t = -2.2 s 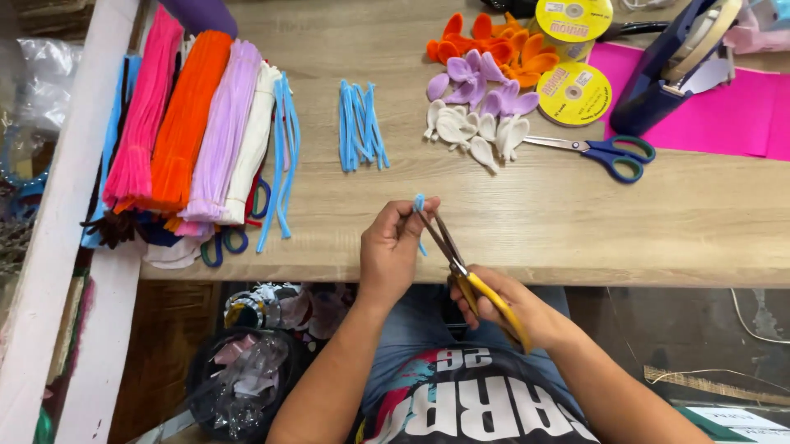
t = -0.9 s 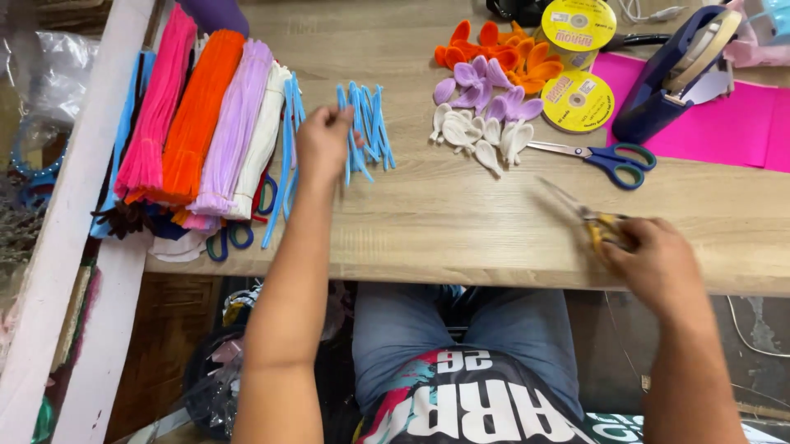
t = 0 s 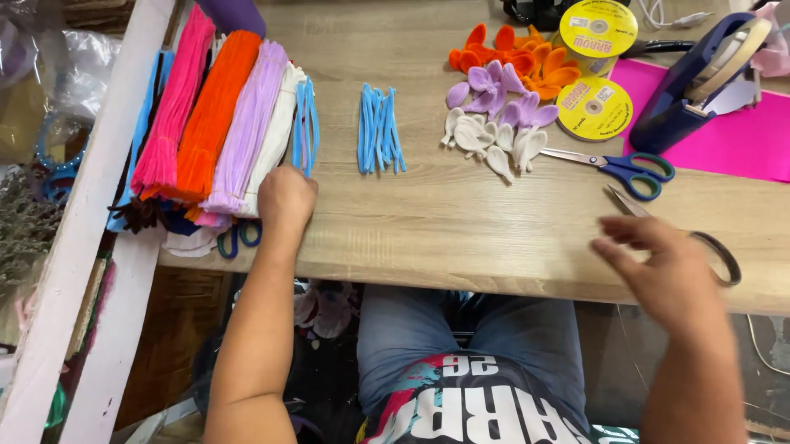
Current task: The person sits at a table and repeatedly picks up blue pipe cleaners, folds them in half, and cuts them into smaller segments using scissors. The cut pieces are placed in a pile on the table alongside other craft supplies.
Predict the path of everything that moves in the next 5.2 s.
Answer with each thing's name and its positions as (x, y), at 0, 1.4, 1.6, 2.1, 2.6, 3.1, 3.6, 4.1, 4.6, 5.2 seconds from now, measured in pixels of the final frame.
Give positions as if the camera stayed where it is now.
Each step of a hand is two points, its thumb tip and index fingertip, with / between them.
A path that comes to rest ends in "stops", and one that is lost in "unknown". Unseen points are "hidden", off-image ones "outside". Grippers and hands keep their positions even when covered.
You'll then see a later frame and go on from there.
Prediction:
blue pipe cleaner: (300, 160) (468, 230) (458, 225) (469, 298) (480, 265) (478, 281) (467, 230) (448, 215) (449, 211) (468, 262)
left hand: (303, 180)/(297, 185) (374, 247)/(374, 245) (351, 226)/(347, 222) (457, 231)/(456, 217) (472, 251)/(467, 220) (465, 239)/(469, 224) (428, 199)/(431, 195) (401, 186)/(401, 183) (396, 189)/(397, 187) (472, 267)/(463, 274)
right hand: (596, 245)/(601, 226) (582, 209)/(570, 201) (575, 213)/(563, 204) (475, 245)/(480, 230) (479, 238)/(481, 228) (473, 243)/(474, 234) (476, 244)/(484, 227) (495, 241)/(495, 232) (494, 234)/(499, 223) (481, 266)/(478, 259)

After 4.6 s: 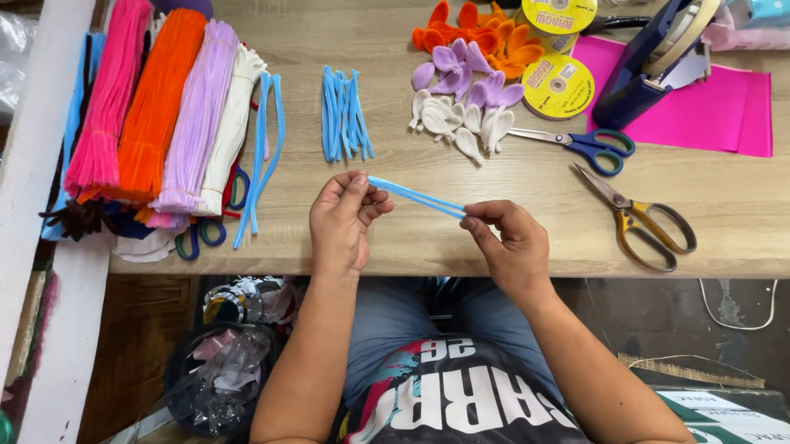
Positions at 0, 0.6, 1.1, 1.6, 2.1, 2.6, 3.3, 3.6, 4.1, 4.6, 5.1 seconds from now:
yellow-handled scissors: (627, 207) (627, 207) (627, 210) (483, 269) (449, 257) (502, 223) (618, 208) stops
blue pipe cleaner: (417, 199) (439, 250) (380, 228) (397, 220) (423, 224) (398, 227) hidden hidden hidden hidden hidden
left hand: (361, 179)/(362, 177) (443, 255)/(435, 262) (375, 192)/(396, 196) (370, 189)/(413, 205) (410, 210)/(431, 238) (381, 200)/(412, 216) (300, 102)/(299, 83) (269, 178)/(262, 172) (257, 172)/(252, 161) stops
right hand: (464, 219)/(467, 209) (451, 253)/(448, 246) (637, 240)/(656, 220) (497, 302)/(474, 274) (471, 278)/(440, 282) (494, 246)/(500, 245) (635, 237)/(649, 218) (648, 219)/(656, 203) (556, 244)/(554, 225) (525, 246)/(520, 231) (522, 243)/(518, 232)

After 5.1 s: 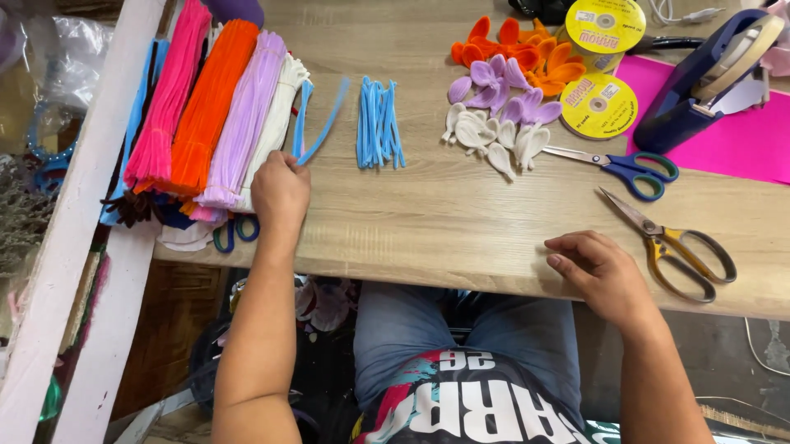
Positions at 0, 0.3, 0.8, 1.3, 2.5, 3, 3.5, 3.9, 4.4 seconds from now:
blue pipe cleaner: (306, 155) (305, 152) (408, 207) (460, 207) (426, 224) (474, 233) (480, 290) (472, 323) (482, 316)
left hand: (292, 170)/(293, 166) (291, 169)/(289, 164) (405, 239)/(402, 234) (292, 173)/(287, 166) (342, 185)/(344, 176) (364, 211)/(369, 201) (405, 240)/(409, 229) (465, 261)/(469, 254) (464, 254)/(465, 248)
right hand: (552, 260)/(548, 249) (547, 258)/(544, 248) (406, 223)/(409, 227) (450, 211)/(446, 221) (514, 265)/(512, 255) (578, 249)/(567, 238) (545, 237)/(541, 214) (471, 275)/(474, 269) (487, 267)/(485, 263)

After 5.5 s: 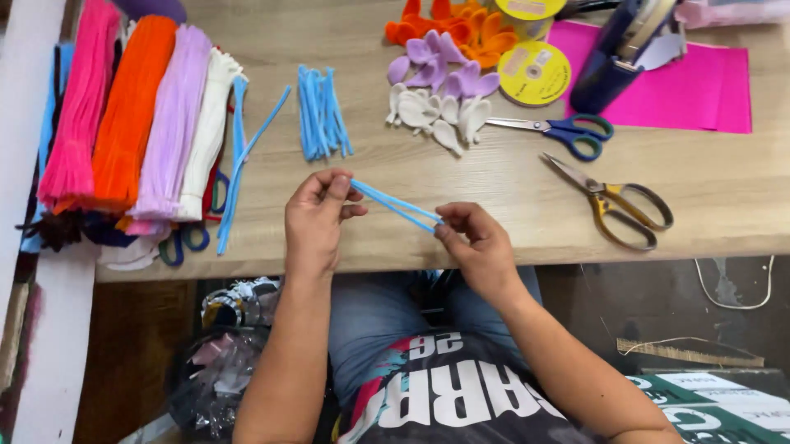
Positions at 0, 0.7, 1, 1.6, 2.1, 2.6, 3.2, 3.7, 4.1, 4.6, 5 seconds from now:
yellow-handled scissors: (600, 191) (600, 191) (600, 191) (611, 187) (592, 203) (429, 259) (449, 238) (571, 200) (623, 203) (615, 190) (615, 190)
blue pipe cleaner: (397, 206) (389, 199) (391, 202) (373, 229) (371, 217) (376, 213) (389, 211) (324, 120) hidden hidden hidden
blue pipe cleaner: (241, 160) (241, 160) (241, 160) (241, 160) (241, 160) (241, 160) (241, 160) (241, 160) (259, 149) (245, 120) (417, 224)
left hand: (344, 176)/(347, 173) (334, 187)/(336, 183) (337, 194)/(340, 191) (374, 201)/(389, 205) (372, 198)/(385, 194) (381, 208)/(394, 206) (392, 209)/(403, 211) (319, 92)/(323, 89) (259, 154)/(252, 145) (233, 135)/(235, 134) (408, 232)/(404, 224)
right hand: (438, 229)/(441, 208) (437, 214)/(441, 204) (444, 207)/(444, 203) (603, 193)/(610, 177) (597, 235)/(589, 220) (446, 273)/(420, 280) (452, 253)/(441, 264) (585, 228)/(592, 216) (638, 227)/(655, 201) (588, 209)/(584, 197) (442, 212)/(427, 214)

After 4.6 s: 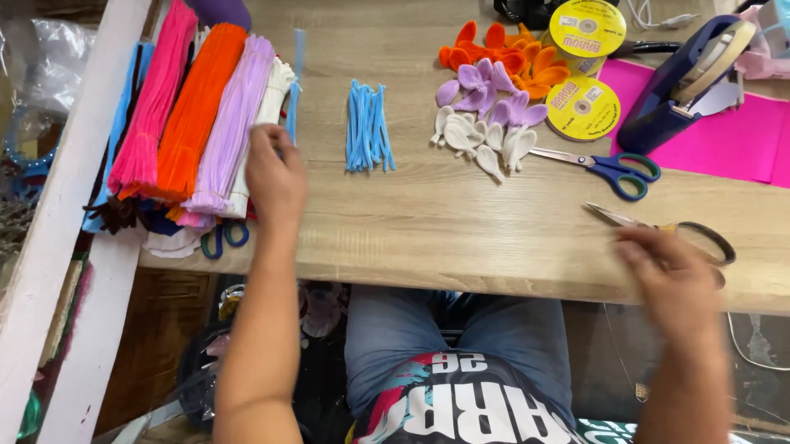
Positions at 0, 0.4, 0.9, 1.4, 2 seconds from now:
blue pipe cleaner: (293, 123) (447, 242) (512, 204) (523, 216) (473, 224)
left hand: (280, 136)/(282, 136) (439, 249)/(435, 240) (398, 244)/(390, 219) (427, 252)/(434, 256) (388, 244)/(387, 247)
right hand: (624, 247)/(620, 234) (474, 233)/(459, 233) (551, 205)/(533, 198) (543, 213)/(521, 206) (565, 207)/(553, 192)

